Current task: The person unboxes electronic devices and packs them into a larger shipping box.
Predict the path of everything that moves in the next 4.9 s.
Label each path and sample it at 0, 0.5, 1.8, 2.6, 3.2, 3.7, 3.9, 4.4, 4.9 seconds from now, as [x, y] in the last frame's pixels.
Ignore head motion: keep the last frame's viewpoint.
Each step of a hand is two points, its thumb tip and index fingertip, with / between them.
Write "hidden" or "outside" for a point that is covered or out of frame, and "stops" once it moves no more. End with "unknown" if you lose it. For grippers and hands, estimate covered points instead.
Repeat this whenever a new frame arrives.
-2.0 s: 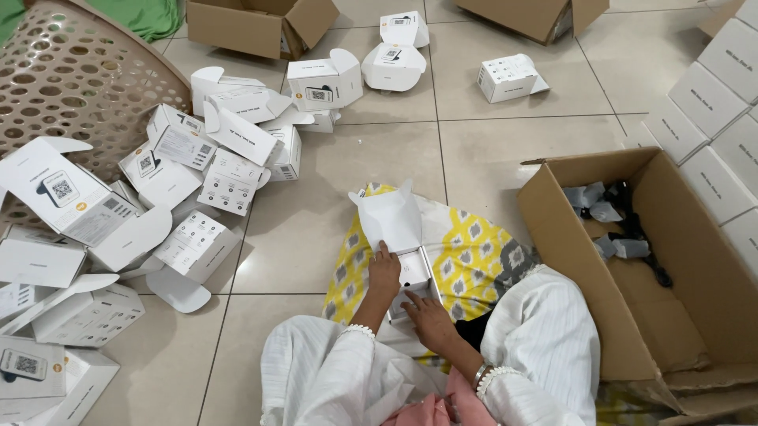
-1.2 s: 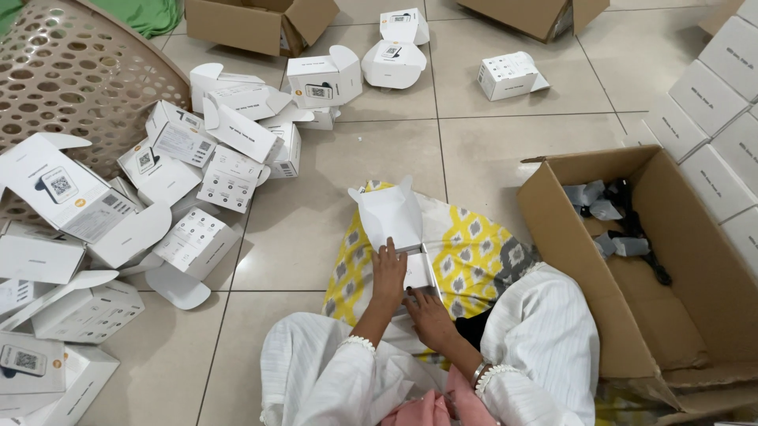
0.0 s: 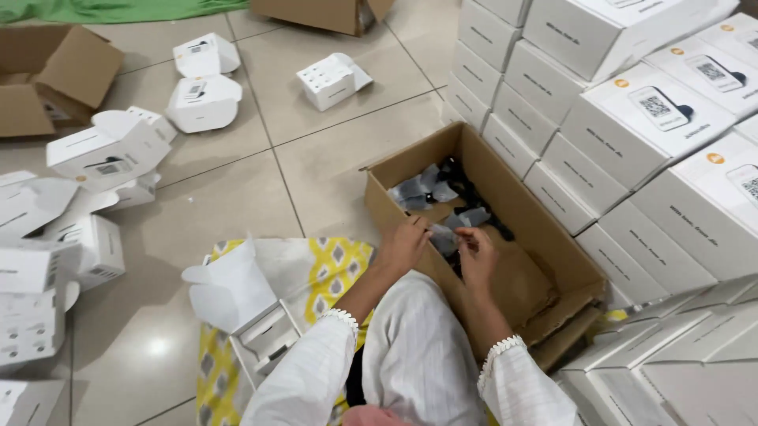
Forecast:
white JioVoiceBox box: [261, 337] [261, 337] [261, 337] [261, 337] [261, 337] [276, 336] stops
plastic-wrapped power adapter: hidden [447, 248] [216, 374] [279, 366] [266, 347] [278, 346] stops
coiled black cable: hidden [457, 257] [267, 351] hidden hidden hidden hidden hidden hidden
left hand: [431, 233]/[429, 226] [444, 232]/[447, 229] [185, 376]/[190, 375] [268, 343]/[265, 338] [281, 336]/[272, 353] [268, 364]/[257, 340] [266, 364]/[260, 340] [271, 365]/[270, 352] [268, 360]/[268, 351]
right hand: [461, 238]/[458, 231] [461, 258]/[460, 239] [280, 352]/[273, 337] [293, 380]/[268, 358] [271, 373]/[249, 331] [290, 360]/[273, 338] [288, 355]/[274, 334] [291, 355]/[274, 337] [285, 348]/[272, 328]

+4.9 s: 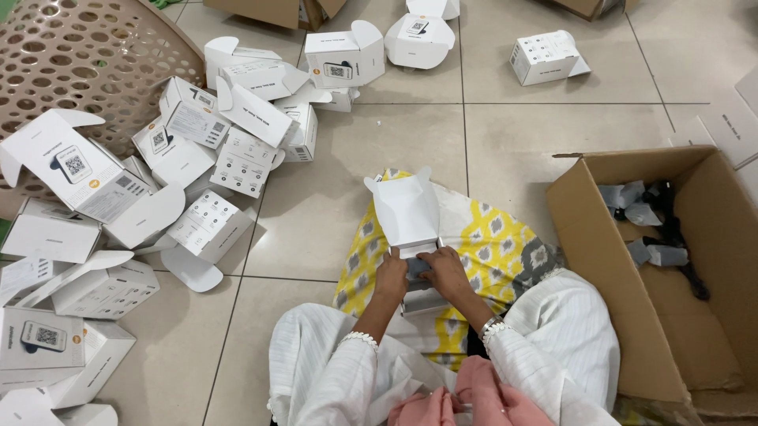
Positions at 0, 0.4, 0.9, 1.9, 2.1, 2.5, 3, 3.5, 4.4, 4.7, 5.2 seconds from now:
white JioVoiceBox box: [417, 263] [418, 263] [419, 263] [414, 258] [416, 259] [416, 259] [416, 261] [415, 261] [415, 271] [415, 270] [416, 281]
left hand: [399, 280]/[401, 273] [400, 278]/[403, 272] [403, 281]/[402, 260] [407, 249]/[394, 236] [406, 243]/[394, 236] [401, 236]/[394, 242] [402, 239]/[394, 244] [391, 248]/[388, 237] [367, 247]/[374, 232] [374, 235]/[387, 235] [400, 277]/[387, 274]
right hand: [424, 276]/[419, 255] [424, 276]/[421, 259] [441, 300]/[439, 288] [428, 290]/[430, 239] [433, 281]/[431, 240] [428, 281]/[424, 247] [427, 277]/[424, 243] [428, 275]/[420, 248] [459, 274]/[459, 262] [454, 267]/[456, 258] [432, 286]/[455, 263]

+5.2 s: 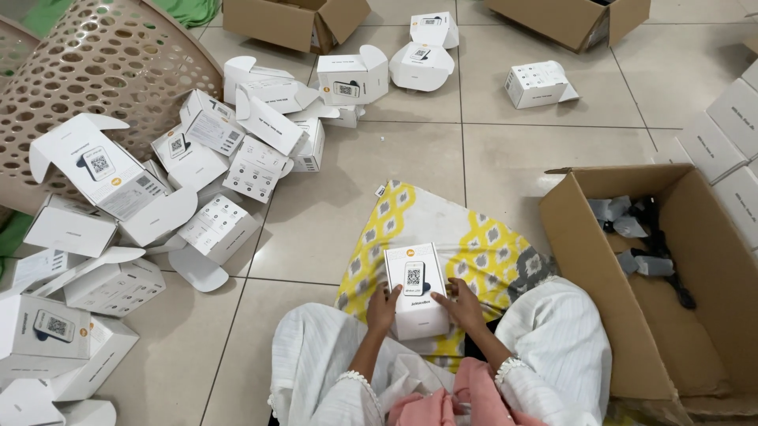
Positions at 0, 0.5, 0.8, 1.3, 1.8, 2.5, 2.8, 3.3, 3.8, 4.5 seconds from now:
white JioVoiceBox box: [416, 290] [421, 281] [421, 277] [417, 271] [441, 271] hidden hidden hidden hidden hidden
left hand: [401, 287]/[388, 285] [392, 264]/[392, 265] [396, 257]/[391, 263] [397, 278]/[387, 275] [427, 294]/[412, 249] unknown
right hand: [431, 295]/[454, 275] [448, 265]/[452, 263] [451, 253]/[452, 258] [438, 276]/[451, 273] [454, 293]/[472, 248] outside unknown

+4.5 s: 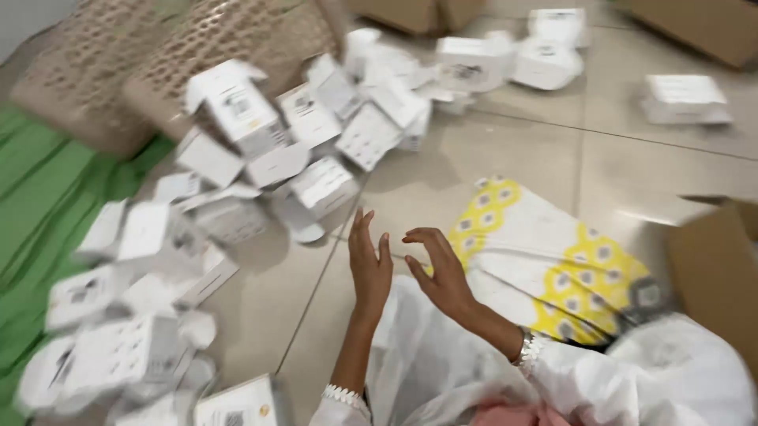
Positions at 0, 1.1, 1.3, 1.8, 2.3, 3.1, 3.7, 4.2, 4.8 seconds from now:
white JioVoiceBox box: [239, 406] [343, 287] [457, 259] [514, 281] [534, 274] [509, 273] stops
left hand: [385, 234]/[372, 213] [314, 269]/[279, 269] [425, 254]/[411, 244] [485, 305]/[479, 307] [531, 288]/[530, 280] [509, 320]/[501, 305] [508, 312]/[506, 311] [500, 272]/[498, 277] [586, 264]/[583, 263]
right hand: [407, 258]/[407, 239] [378, 290]/[383, 275] [482, 260]/[491, 243] [520, 302]/[535, 275] [550, 300]/[551, 273] [585, 234]/[607, 215] [508, 305]/[511, 263] [505, 308]/[501, 302] [581, 290]/[581, 278]

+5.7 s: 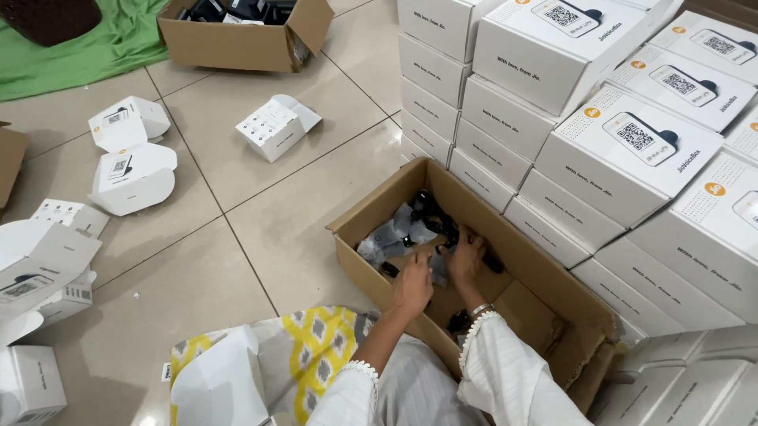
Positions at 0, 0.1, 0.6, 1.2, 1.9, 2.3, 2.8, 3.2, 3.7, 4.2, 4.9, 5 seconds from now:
white JioVoiceBox box: [225, 396] [225, 396] [225, 396] [225, 396] [225, 396] [225, 396] [225, 396] [225, 396] [225, 396] [225, 396] outside outside
plastic-wrapped power adapter: [448, 273] [447, 271] [440, 259] [357, 418] outside outside outside outside outside outside outside outside
coiled black cable: hidden hidden [452, 237] [313, 379] outside outside outside hidden hidden hidden hidden hidden
coiled black cable: hidden hidden [459, 244] [340, 367] [305, 412] stops
left hand: [429, 269]/[427, 254] [429, 272]/[428, 258] [407, 286]/[407, 268] [307, 371]/[305, 352] outside outside outside outside outside outside outside outside
right hand: [441, 248]/[462, 224] [440, 247]/[458, 223] [447, 242]/[457, 232] [339, 379]/[330, 359] outside outside outside outside outside outside outside outside

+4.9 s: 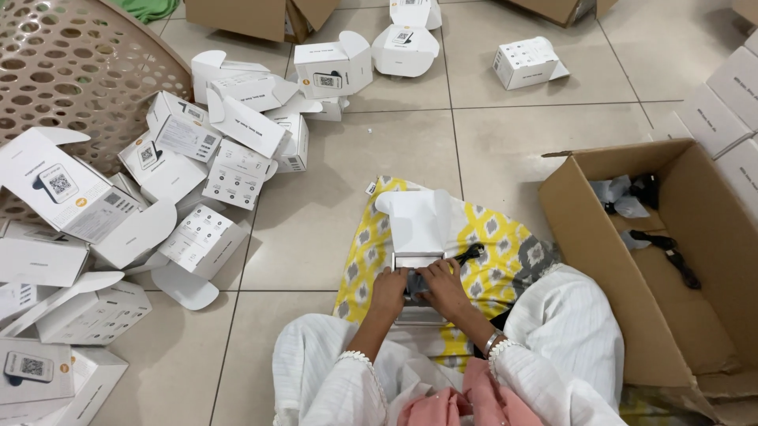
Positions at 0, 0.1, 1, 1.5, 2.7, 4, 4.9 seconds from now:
left hand: [398, 295]/[404, 276] [397, 294]/[402, 277] [396, 289]/[402, 280] [399, 284]/[400, 278] [408, 272]/[400, 270] [383, 253]/[378, 257] [367, 271]/[374, 255]
right hand: [419, 296]/[417, 271] [420, 296]/[419, 270] [420, 286]/[422, 265] [417, 285]/[418, 269] [422, 290]/[421, 283] [425, 295]/[419, 264] [473, 272]/[467, 267]

